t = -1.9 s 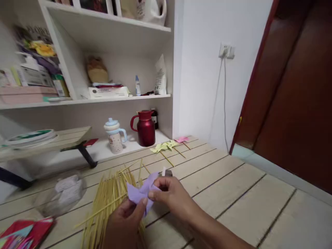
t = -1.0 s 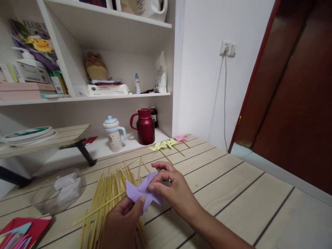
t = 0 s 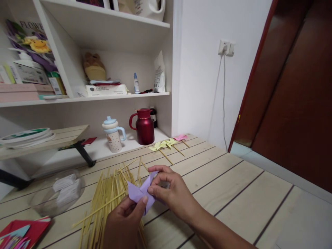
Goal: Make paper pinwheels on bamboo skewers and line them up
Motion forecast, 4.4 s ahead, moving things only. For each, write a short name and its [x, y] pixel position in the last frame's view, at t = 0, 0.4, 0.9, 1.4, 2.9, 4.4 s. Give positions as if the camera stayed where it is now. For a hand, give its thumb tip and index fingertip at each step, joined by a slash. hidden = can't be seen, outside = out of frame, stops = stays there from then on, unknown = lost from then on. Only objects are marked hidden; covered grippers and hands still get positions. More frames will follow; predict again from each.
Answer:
purple paper pinwheel: [144, 193] [144, 194] [145, 193] [145, 194] hidden [126, 185]
right hand: [148, 189]/[152, 193] [149, 186]/[153, 188] [149, 187]/[153, 191] [149, 187]/[154, 190] [191, 145]/[183, 147] [178, 183]/[178, 185]

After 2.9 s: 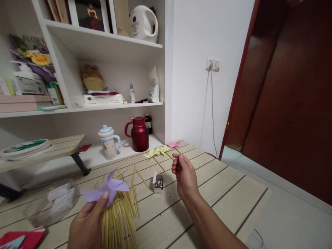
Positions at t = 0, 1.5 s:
right hand: [178, 154]/[172, 156] [168, 189]/[168, 191]

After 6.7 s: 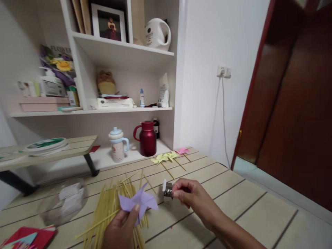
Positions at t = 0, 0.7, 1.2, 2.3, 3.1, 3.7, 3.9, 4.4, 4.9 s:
purple paper pinwheel: [138, 202] [135, 203] [139, 205] [141, 207] [141, 207] [141, 207] [142, 206] [142, 207] [144, 209]
small metal thumbtack: [173, 193] [144, 208] [147, 211] [148, 211] [148, 211] hidden hidden hidden hidden
left hand: [136, 208]/[140, 208] [139, 207]/[136, 202] [140, 209]/[139, 205] [145, 208]/[142, 207] [143, 209]/[142, 208] [144, 210]/[142, 207] [144, 210]/[141, 207] [144, 210]/[139, 211] [142, 211]/[141, 209]
right hand: [173, 194]/[172, 195] [147, 206]/[147, 208] [149, 211]/[149, 212] [150, 210]/[150, 212] [151, 210]/[150, 213] [150, 208]/[151, 213] [149, 208]/[151, 211] stops

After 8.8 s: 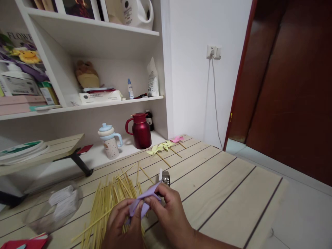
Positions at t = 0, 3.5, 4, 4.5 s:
purple paper pinwheel: [144, 201] [152, 207] [143, 198] [146, 197]
right hand: [147, 198]/[147, 203] [148, 205]/[150, 207] [147, 206]/[149, 198] [147, 200]/[149, 196]

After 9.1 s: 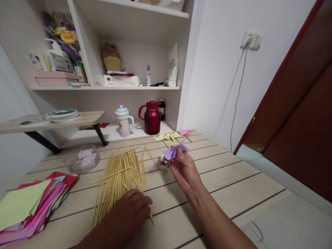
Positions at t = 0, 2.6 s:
purple paper pinwheel: [174, 151] [181, 151]
bamboo skewer: [150, 216] [152, 226]
left hand: [150, 211]/[152, 216] [141, 226]/[142, 230]
right hand: [178, 150]/[178, 146] [186, 149]/[184, 146]

